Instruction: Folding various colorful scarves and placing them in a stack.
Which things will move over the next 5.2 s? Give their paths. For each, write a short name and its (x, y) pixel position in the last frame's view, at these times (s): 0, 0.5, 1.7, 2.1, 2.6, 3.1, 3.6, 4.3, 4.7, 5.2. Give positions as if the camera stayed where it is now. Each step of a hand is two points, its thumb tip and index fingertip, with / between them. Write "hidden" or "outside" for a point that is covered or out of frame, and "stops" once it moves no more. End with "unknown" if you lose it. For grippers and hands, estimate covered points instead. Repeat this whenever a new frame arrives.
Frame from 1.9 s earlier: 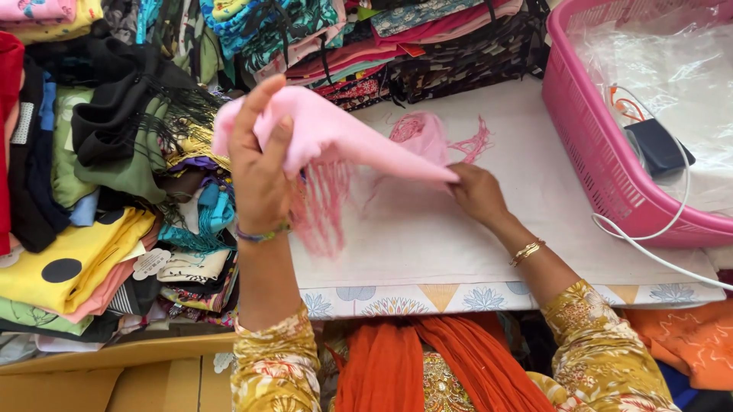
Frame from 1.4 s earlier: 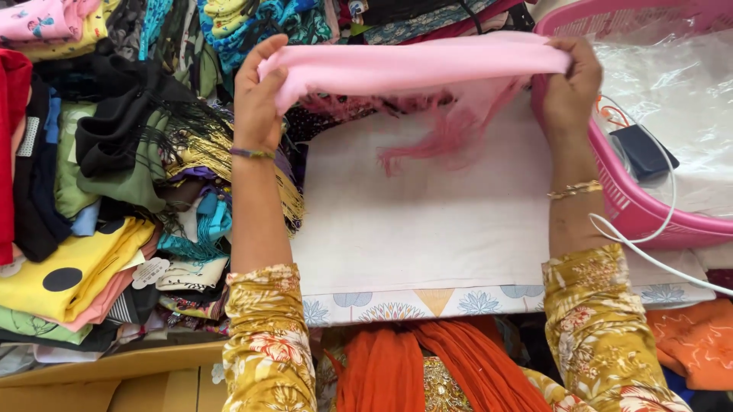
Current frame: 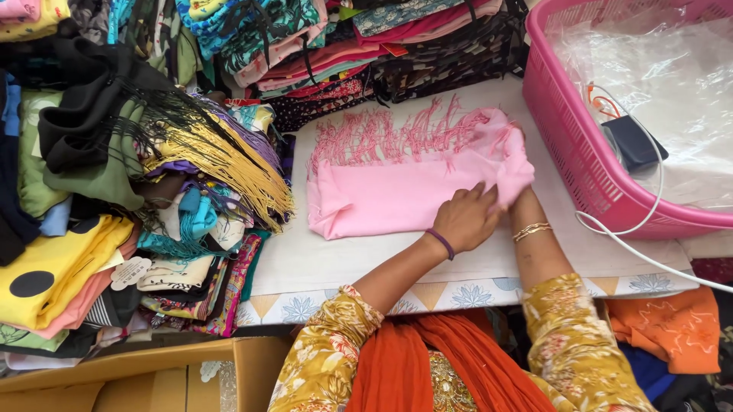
pink fringed scarf: (412, 189) (400, 185) (375, 204) (372, 198) (367, 194) (347, 188) (372, 185) (376, 193) (364, 177) (353, 111)
left hand: (497, 211)/(492, 188) (331, 182)/(315, 169) (340, 201)/(334, 192) (327, 172)/(327, 158) (351, 224)/(361, 209) (397, 198)/(373, 175) (408, 172)/(414, 157) (361, 205)/(338, 177) (398, 231)/(372, 184) (347, 79)/(357, 69)
right hand: (473, 171)/(473, 151) (413, 181)/(395, 171) (411, 201)/(410, 169) (411, 184)/(416, 173) (403, 197)/(417, 154) (407, 191)/(409, 183) (452, 149)/(450, 141) (424, 163)/(429, 153) (398, 202)/(389, 189) (443, 144)/(444, 144)

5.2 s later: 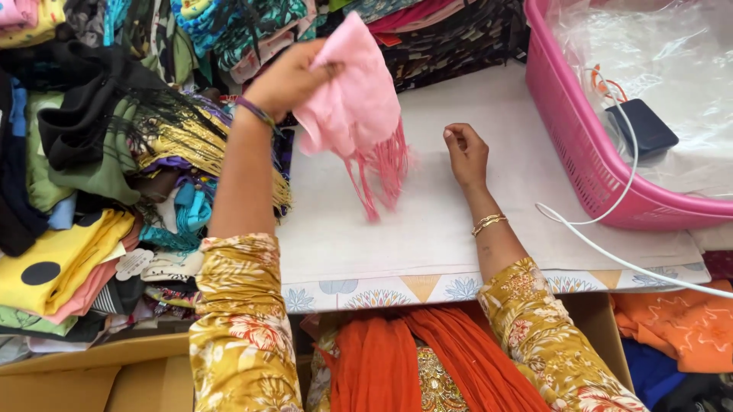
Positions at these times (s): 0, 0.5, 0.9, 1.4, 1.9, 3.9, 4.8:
pink fringed scarf: (353, 101) (349, 87) (175, 73) (119, 98) (125, 108) (87, 110) (87, 110)
orange fringed scarf: (678, 326) (678, 326) (678, 326) (678, 326) (678, 326) hidden (409, 201)
left hand: (343, 68)/(353, 58) (338, 45)/(343, 41) (77, 19)/(87, 12) (37, 48)/(33, 37) (36, 90)/(11, 72) (446, 179)/(449, 171) (396, 150)/(412, 143)
right hand: (444, 132)/(446, 131) (444, 135)/(443, 140) (435, 149)/(438, 147) (428, 162)/(430, 159) (425, 166)/(429, 160) unknown

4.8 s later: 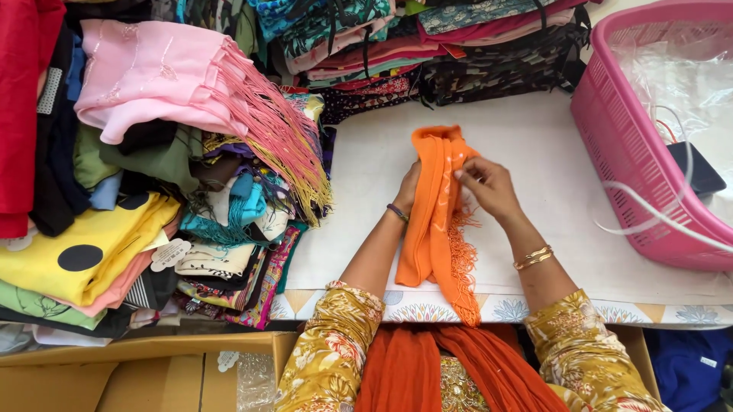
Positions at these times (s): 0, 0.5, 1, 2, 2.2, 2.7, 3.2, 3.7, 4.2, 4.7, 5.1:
orange fringed scarf: (438, 212) (462, 144) (446, 188) (446, 188) (455, 192) (464, 208) (475, 165) (591, 106) (533, 102) (470, 182) (467, 191)
left hand: (425, 160)/(441, 155) (367, 131)/(377, 143) (376, 124)/(362, 103) (368, 155)/(365, 155) (394, 174)/(383, 168) (414, 204)/(425, 180) (324, 94)/(337, 66) (319, 77)/(331, 54) (314, 71)/(329, 39) (311, 203)/(324, 191) (342, 217)/(340, 190)
right hand: (458, 173)/(460, 175) (572, 109)/(571, 113) (489, 141)/(491, 133) (553, 137)/(553, 134) (496, 155)/(496, 148) (460, 209)/(462, 198) (518, 170)/(508, 161) (652, 73)/(641, 62) (588, 79)/(576, 53) (543, 201)/(537, 187) (518, 245)/(513, 218)

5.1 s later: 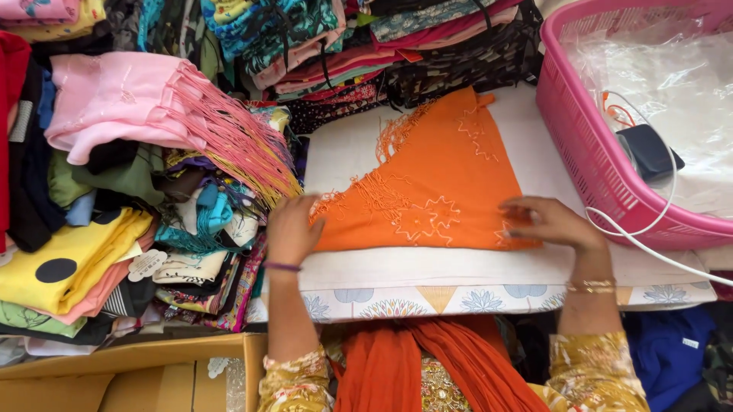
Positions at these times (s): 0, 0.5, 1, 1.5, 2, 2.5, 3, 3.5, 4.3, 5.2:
orange fringed scarf: (435, 189) (428, 178) (428, 176) (427, 174) (427, 176) (427, 180) (432, 188) (459, 184) (457, 182) (452, 184)
left hand: (326, 222)/(323, 196) (406, 218)/(402, 204) (393, 211)/(394, 195) (380, 196)/(373, 180) (327, 248)/(321, 224) (282, 231)/(286, 216) (341, 181)/(342, 174) (438, 184)/(442, 155) (450, 171)/(444, 155) (425, 218)/(437, 185)
right hand: (506, 236)/(500, 210) (446, 203)/(442, 177) (445, 208)/(440, 177) (443, 204)/(438, 175) (443, 219)/(439, 194) (498, 239)/(489, 218) (489, 193)/(482, 176) (485, 178)/(485, 162) (464, 164)/(474, 165) (442, 118)/(444, 114)

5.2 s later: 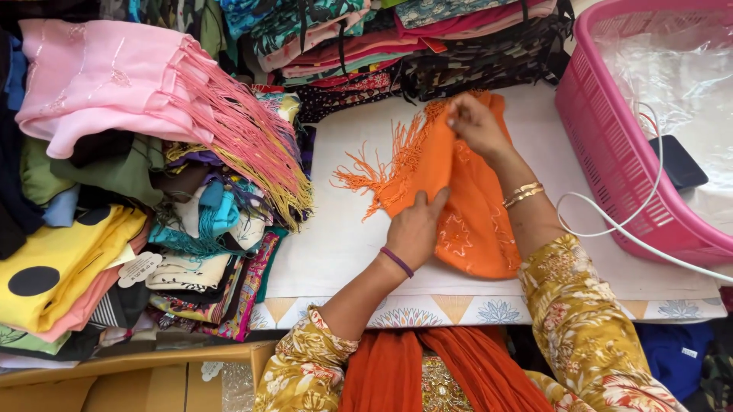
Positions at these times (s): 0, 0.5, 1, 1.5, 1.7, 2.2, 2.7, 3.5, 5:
orange fringed scarf: (456, 189) (449, 176) (446, 180) (450, 203) (449, 207) (459, 204) (425, 183) (401, 164) (152, 36)
left hand: (427, 224)/(442, 190) (467, 258)/(465, 201) (458, 211)/(452, 194) (390, 162)/(386, 150) (410, 189)/(404, 156) (454, 218)/(441, 183) (407, 165)/(391, 141) (423, 190)/(429, 157) outside
right hand: (450, 118)/(453, 113) (477, 120)/(488, 107) (478, 108)/(486, 96) (433, 217)/(414, 185) (457, 216)/(455, 174) (521, 233)/(516, 222) (448, 150)/(441, 131) (452, 158)/(452, 141) (473, 157)/(476, 148)

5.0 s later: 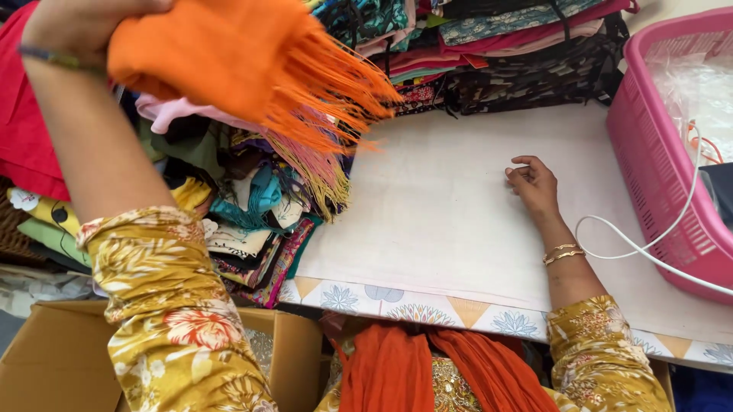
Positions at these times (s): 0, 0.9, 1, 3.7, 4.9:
orange fringed scarf: (229, 55) (224, 86) (224, 88) (216, 95) (216, 95)
black multicolored patterned scarf: hidden hidden hidden outside (477, 189)
left hand: (160, 16)/outside (202, 39)/(172, 43) (213, 44)/(189, 47) (474, 205)/(479, 192) (428, 156)/(426, 143)
right hand: (508, 170)/(513, 162) (496, 177)/(498, 172) (493, 176)/(496, 171) outside (506, 164)/(510, 148)

